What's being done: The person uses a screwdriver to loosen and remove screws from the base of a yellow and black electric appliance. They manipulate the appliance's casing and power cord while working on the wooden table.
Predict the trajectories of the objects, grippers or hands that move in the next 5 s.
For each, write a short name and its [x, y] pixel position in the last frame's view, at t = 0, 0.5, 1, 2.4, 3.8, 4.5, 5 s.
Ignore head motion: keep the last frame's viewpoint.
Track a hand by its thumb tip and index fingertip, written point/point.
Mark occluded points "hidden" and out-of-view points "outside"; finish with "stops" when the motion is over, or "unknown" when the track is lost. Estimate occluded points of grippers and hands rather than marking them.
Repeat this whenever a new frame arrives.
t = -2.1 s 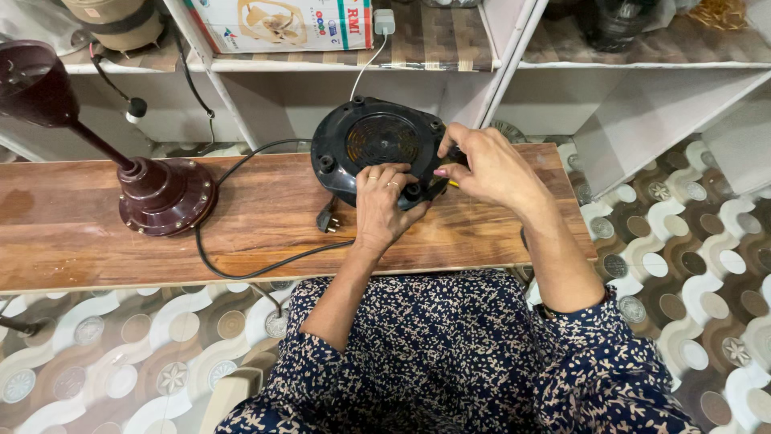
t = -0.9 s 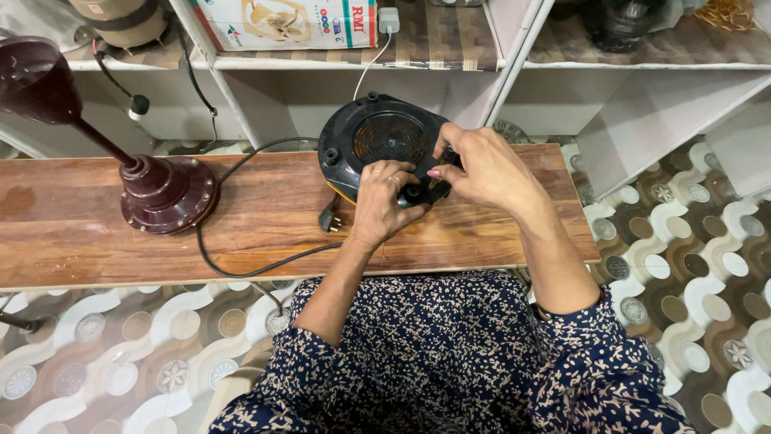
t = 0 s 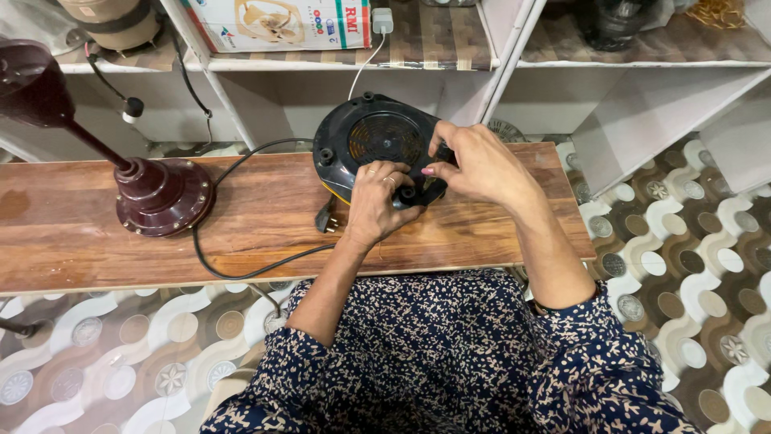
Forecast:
small dark-handled screwdriver: hidden hidden hidden hidden [386, 177] [403, 176] [409, 167]
right hand: [430, 170]/[440, 151] [429, 172]/[434, 150] [419, 165]/[449, 149] [425, 168]/[431, 143] [419, 161]/[430, 149] [422, 157]/[443, 151] [420, 141]/[441, 127]

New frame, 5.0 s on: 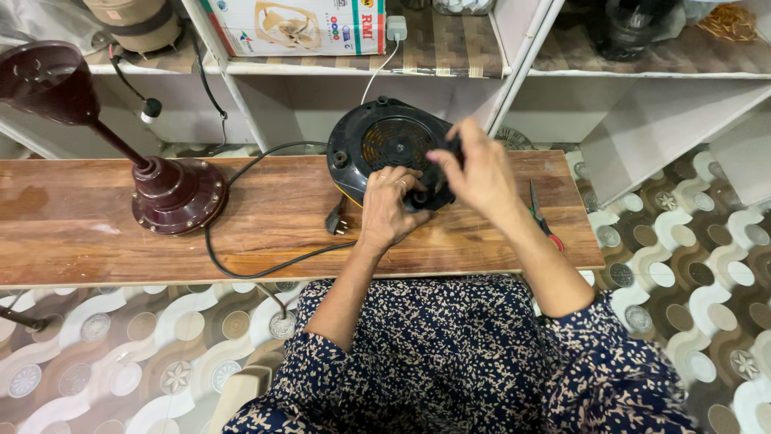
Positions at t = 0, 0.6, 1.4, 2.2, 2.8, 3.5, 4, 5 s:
black vented base cover: [395, 151] [406, 151] [402, 151] [403, 129] [403, 130] [405, 137] [405, 149] [400, 144]
small dark-handled screwdriver: [437, 175] [475, 229] [459, 234] stops
left hand: [431, 218]/[423, 192] [369, 151]/[336, 126] [370, 145]/[335, 137] [360, 136]/[337, 123] [361, 137]/[336, 126] [359, 142]/[339, 121] [366, 161]/[364, 149] [361, 179]/[358, 165]
right hand: [434, 150]/[456, 137] [473, 219]/[477, 228] [482, 149]/[470, 152] [456, 176]/[447, 174] [454, 179]/[445, 178] [453, 185]/[447, 187] [453, 179]/[446, 184] [441, 194]/[443, 195]

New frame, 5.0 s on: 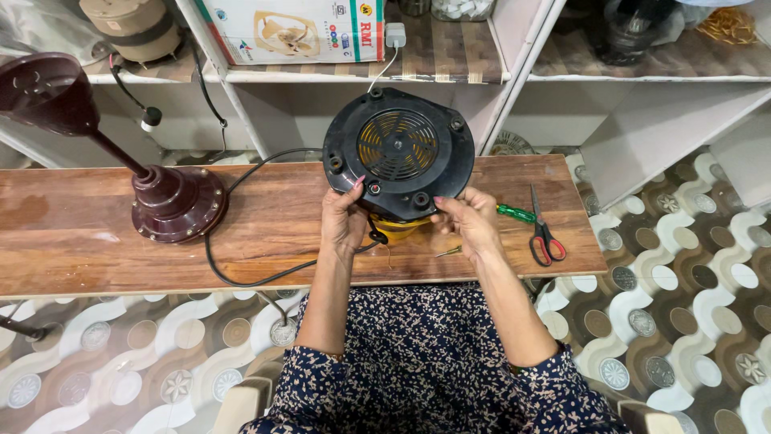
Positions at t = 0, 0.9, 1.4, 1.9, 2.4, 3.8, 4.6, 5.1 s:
left hand: [359, 186]/[356, 172] [361, 190]/[359, 179] [373, 200]/[368, 185] [392, 213]/[387, 199] [383, 199]/[384, 190] [344, 209]/[350, 202] [362, 203]/[366, 204] [361, 200]/[363, 204]
right hand: [439, 200]/[441, 201] [464, 174]/[477, 204] [467, 178]/[471, 194] [465, 164]/[469, 161] [434, 180]/[445, 163] [454, 168]/[458, 161] [462, 170]/[466, 164] [458, 161]/[475, 147]

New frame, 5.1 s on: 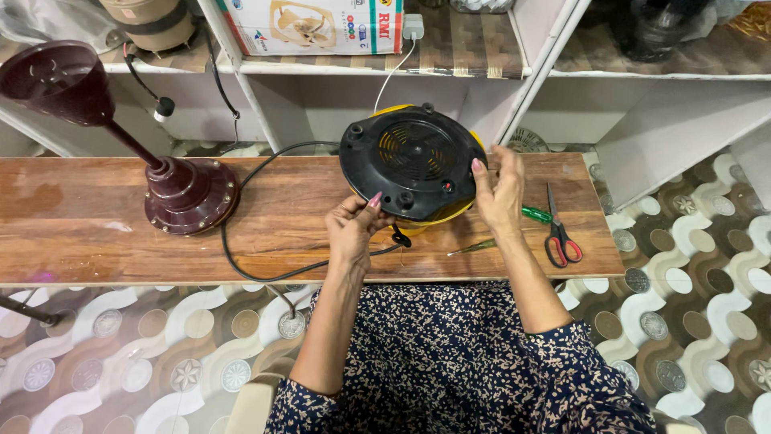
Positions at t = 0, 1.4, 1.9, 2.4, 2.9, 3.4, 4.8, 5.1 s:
black vented base cover: [412, 160] [428, 140] [426, 138] [425, 139] [427, 138] [425, 139] [427, 144] [432, 138]
left hand: [376, 199]/[378, 203] [394, 221]/[389, 204] [392, 222]/[386, 203] [396, 223]/[388, 201] [400, 223]/[392, 200] [394, 216]/[390, 202] [390, 219]/[385, 207] [393, 210]/[379, 180]
right hand: [476, 161]/[494, 146] [490, 153]/[498, 146] [489, 155]/[497, 144] [487, 152]/[495, 145] [491, 151]/[497, 144] [487, 149]/[496, 143] [498, 159]/[496, 158] [506, 151]/[501, 142]

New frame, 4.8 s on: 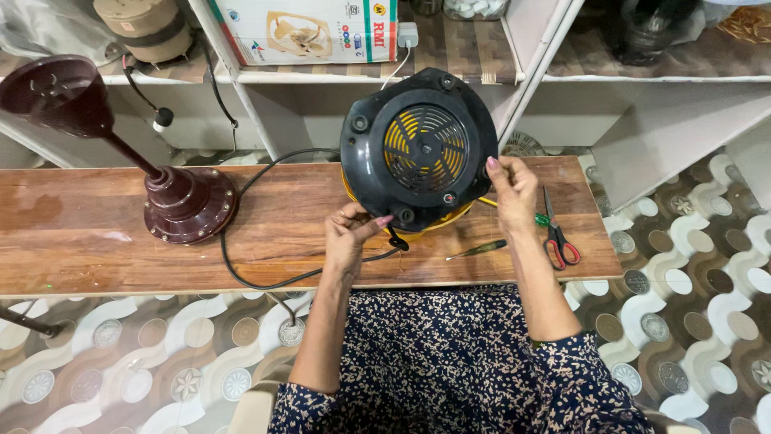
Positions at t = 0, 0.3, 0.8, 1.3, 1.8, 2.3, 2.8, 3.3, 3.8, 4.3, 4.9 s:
black vented base cover: [419, 148] [424, 142] [426, 141] [406, 149] [406, 159] [409, 165] [412, 164] [413, 168] [411, 171] [419, 160] [414, 167]
left hand: [385, 223]/[379, 211] [386, 214]/[372, 185] [372, 192]/[355, 160] [338, 162]/[341, 154] [338, 141]/[345, 138] [361, 138]/[352, 124] [375, 144]/[357, 124] [370, 161]/[331, 136] [368, 180]/[355, 163] [369, 163]/[360, 147] [365, 164]/[358, 150]
right hand: [490, 161]/[488, 161] [498, 153]/[492, 144] [496, 140]/[493, 126] [486, 148]/[482, 149] [487, 179]/[476, 185] [481, 195]/[474, 200] [477, 201]/[473, 206] [469, 209]/[473, 218] [454, 155]/[458, 132] [475, 148]/[478, 129] [471, 157]/[474, 139]

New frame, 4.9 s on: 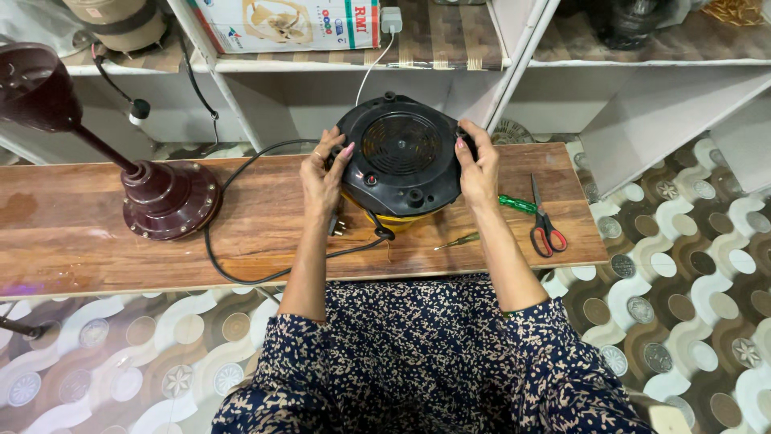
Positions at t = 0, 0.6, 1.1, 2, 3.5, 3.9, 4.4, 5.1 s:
left hand: [350, 151]/[343, 136] [351, 156]/[342, 143] [350, 154]/[341, 142] [350, 157]/[341, 145] [343, 156]/[336, 146] [369, 134]/[330, 116] [384, 131]/[340, 124] [436, 166]/[391, 107]
right hand: [458, 142]/[461, 123] [455, 139]/[458, 120] [453, 135]/[456, 118] [457, 135]/[454, 115] [423, 138]/[431, 113] [420, 153]/[429, 122] [443, 137]/[452, 117] [449, 137]/[457, 121]

